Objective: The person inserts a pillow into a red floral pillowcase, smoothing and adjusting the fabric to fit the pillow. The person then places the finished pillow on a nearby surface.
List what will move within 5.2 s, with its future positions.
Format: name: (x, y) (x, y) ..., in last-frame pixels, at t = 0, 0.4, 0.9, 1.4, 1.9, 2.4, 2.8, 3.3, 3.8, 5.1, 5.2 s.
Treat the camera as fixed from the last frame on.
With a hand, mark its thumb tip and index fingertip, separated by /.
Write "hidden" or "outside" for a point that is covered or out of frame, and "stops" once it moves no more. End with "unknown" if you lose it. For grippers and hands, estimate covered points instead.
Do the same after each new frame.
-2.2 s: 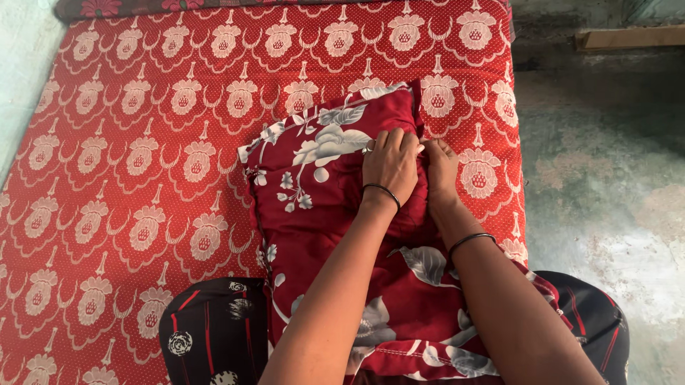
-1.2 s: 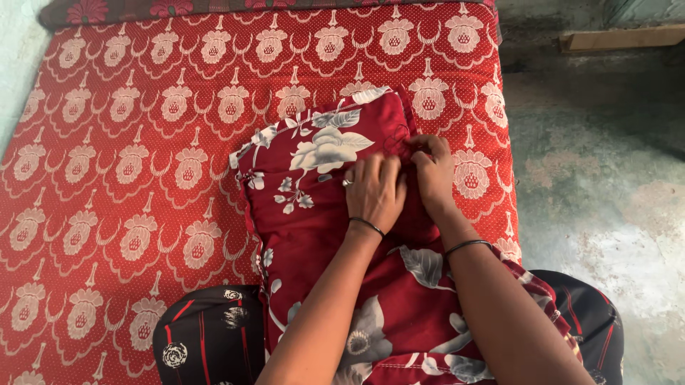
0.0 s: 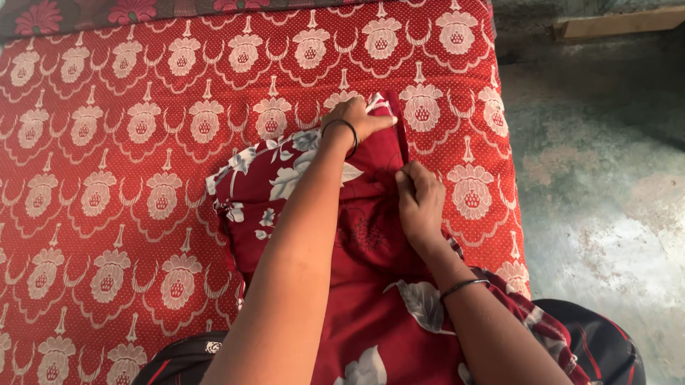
red floral pillowcase: (366, 257) (344, 265) (348, 272) (363, 282) (333, 312) (349, 291) (344, 282) (366, 270) (370, 272) (335, 295) (332, 295)
left hand: (392, 123)/(364, 116) (340, 129)/(330, 104) (264, 217)/(267, 213) (248, 210)/(238, 216) (242, 203)/(240, 205) (236, 169)/(243, 174) (229, 148)/(228, 170) (235, 147)/(237, 166) (229, 144)/(231, 159) (231, 186)/(199, 170) (263, 192)/(249, 173)
right hand: (399, 174)/(405, 180) (367, 197)/(364, 182) (336, 205)/(336, 194) (277, 234)/(274, 210) (242, 229)/(238, 229) (242, 267)/(239, 264) (237, 267)/(226, 248) (268, 280)/(260, 270) (270, 300)/(263, 290) (301, 273)/(291, 247) (303, 270)/(288, 243)

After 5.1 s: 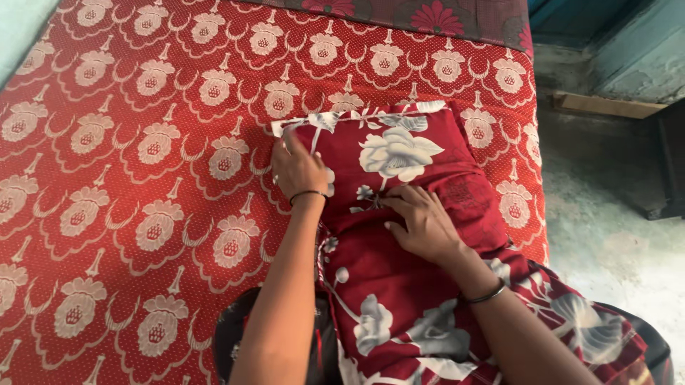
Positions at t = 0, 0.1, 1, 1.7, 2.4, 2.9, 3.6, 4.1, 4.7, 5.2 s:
red floral pillowcase: (407, 257) (404, 256) (417, 256) (417, 243) (430, 249) (431, 242) (432, 243) (425, 236) (441, 223) (436, 228)
brown checked pillow: (632, 374) (631, 375) (618, 370) outside outside outside outside hidden hidden hidden
left hand: (314, 152)/(288, 132) (344, 161)/(335, 143) (372, 176)/(348, 147) (391, 182)/(382, 152) (427, 173)/(411, 144) (437, 170)/(420, 141) (436, 168)/(418, 142) (455, 139)/(470, 139) (448, 113)/(449, 120) (472, 140)/(473, 130)
right hand: (389, 228)/(384, 204) (393, 225)/(385, 200) (408, 208)/(405, 202) (457, 217)/(446, 199) (471, 222)/(468, 212) (496, 203)/(485, 201) (502, 195)/(496, 188) (498, 202)/(490, 190) (508, 205)/(499, 195) (488, 170)/(494, 178)

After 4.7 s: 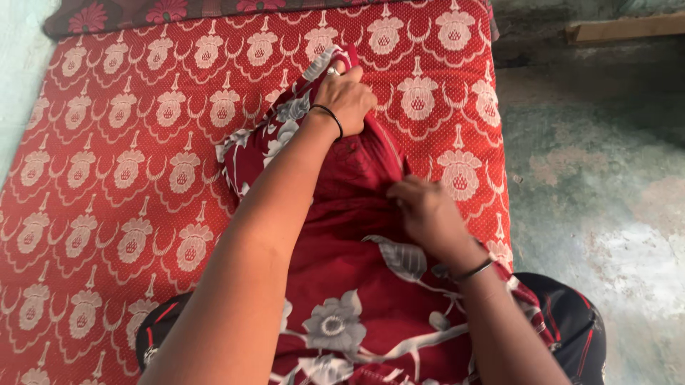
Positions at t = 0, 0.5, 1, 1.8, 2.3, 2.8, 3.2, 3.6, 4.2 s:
red floral pillowcase: (348, 230) (350, 234) (353, 239) (343, 262) (311, 276) (322, 268) (377, 314) (397, 322) (433, 275)
left hand: (352, 108)/(357, 115) (380, 134)/(377, 122) (365, 162)/(350, 157) (339, 199)/(331, 191) (238, 139)/(236, 140) (246, 154)/(274, 154) (285, 229)/(288, 215) (254, 189)/(291, 207) (363, 103)/(352, 112)
right hand: (405, 205)/(394, 196) (400, 163)/(407, 171) (421, 169)/(417, 168) (404, 191)/(397, 191) (285, 176)/(279, 154) (281, 213)/(284, 194) (377, 212)/(376, 178) (411, 240)/(399, 236) (378, 239)/(416, 214)

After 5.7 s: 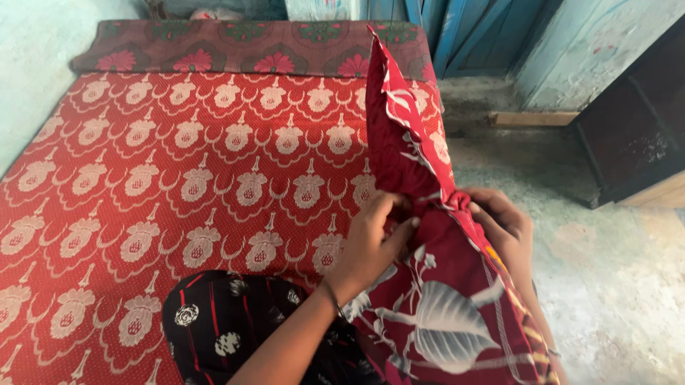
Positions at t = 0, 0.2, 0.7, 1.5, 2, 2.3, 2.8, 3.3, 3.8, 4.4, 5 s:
red floral pillowcase: (433, 225) (433, 215) (426, 235) (407, 223) (407, 209) (396, 194) (390, 196) (406, 193) (395, 189) (383, 187) (412, 200)
brown checked pillow: (524, 348) (498, 373) (520, 362) (489, 367) (484, 356) (458, 329) (454, 324) (464, 331) (455, 319) (441, 312) (461, 337)
left hand: (416, 221)/(406, 206) (411, 210)/(407, 196) (408, 220)/(390, 243) (393, 165)/(386, 191) (398, 145)/(385, 171) (380, 134)/(375, 160) (389, 137)/(385, 165) (394, 140)/(382, 165) (382, 143)/(372, 167) (381, 145)/(371, 168) (411, 146)/(395, 183)
right hand: (472, 208)/(464, 199) (467, 199)/(462, 193) (472, 204)/(468, 213) (454, 203)/(446, 208) (428, 212)/(461, 211) (422, 204)/(444, 216) (423, 194)/(425, 187) (452, 209)/(448, 213) (425, 205)/(402, 180) (412, 197)/(405, 179) (483, 245)/(457, 226)

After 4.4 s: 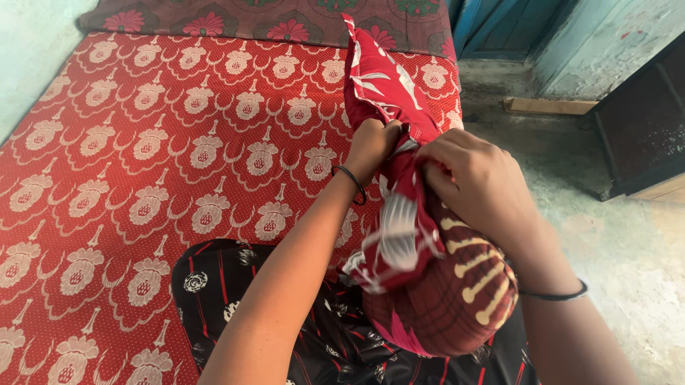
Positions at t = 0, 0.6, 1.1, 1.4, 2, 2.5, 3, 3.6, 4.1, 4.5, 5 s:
red floral pillowcase: (398, 166) (428, 180) (448, 151) (450, 163) (451, 151) (354, 179) (359, 184) (358, 163) (380, 173) (400, 196) (401, 181)
brown checked pillow: (449, 294) (469, 319) (487, 315) (501, 328) (487, 315) (361, 302) (360, 311) (348, 328) (323, 361) (328, 358) (353, 345)
left hand: (397, 123)/(384, 147) (428, 126)/(409, 163) (476, 162)/(459, 170) (469, 203)/(467, 198) (453, 166)/(446, 162) (397, 213)/(391, 208) (306, 219)/(281, 207) (365, 203)/(333, 203) (389, 189)/(372, 178) (387, 199)/(380, 198) (420, 213)/(423, 215)
right hand: (431, 176)/(425, 156) (503, 227)/(476, 208) (524, 175)/(497, 163) (472, 162)/(489, 134) (492, 116)/(490, 130) (421, 197)/(426, 189) (362, 240)/(368, 228) (403, 244)/(391, 236) (402, 192)/(397, 193) (415, 234)/(414, 239) (450, 113)/(456, 134)

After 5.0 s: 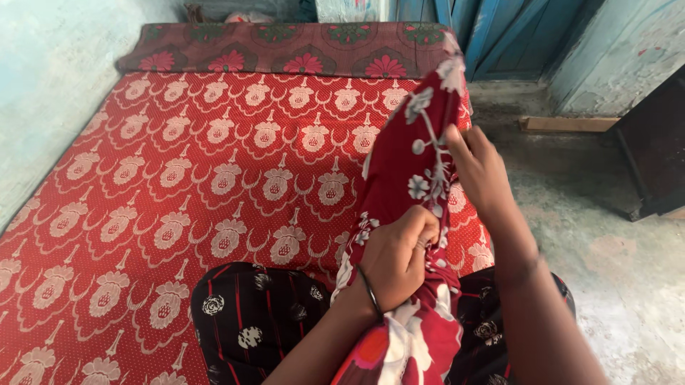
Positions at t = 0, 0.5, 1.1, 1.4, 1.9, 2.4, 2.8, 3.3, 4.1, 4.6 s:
red floral pillowcase: (407, 198) (408, 197) (422, 198) (406, 204) (370, 210) (407, 203) (402, 204) (383, 208) (391, 215) (387, 214)
brown checked pillow: (364, 358) (370, 357) (398, 353) (359, 349) (325, 361) (420, 351) (399, 351) (407, 376) outside (369, 383)
left hand: (425, 228)/(427, 229) (425, 232)/(427, 235) (407, 235)/(412, 229) (389, 224)/(379, 233) (369, 256)/(349, 207) (397, 217)/(376, 196) (399, 244)/(387, 213) (401, 287)/(407, 277) (400, 284)/(406, 274) (372, 294)/(382, 284)
right hand: (451, 132)/(460, 151) (421, 134)/(467, 122) (439, 149)/(469, 111) (444, 134)/(429, 127) (395, 232)/(383, 192) (459, 210)/(443, 201) (441, 235)/(446, 232) (457, 286)/(447, 261) (429, 314)/(441, 278) (419, 309)/(426, 296)

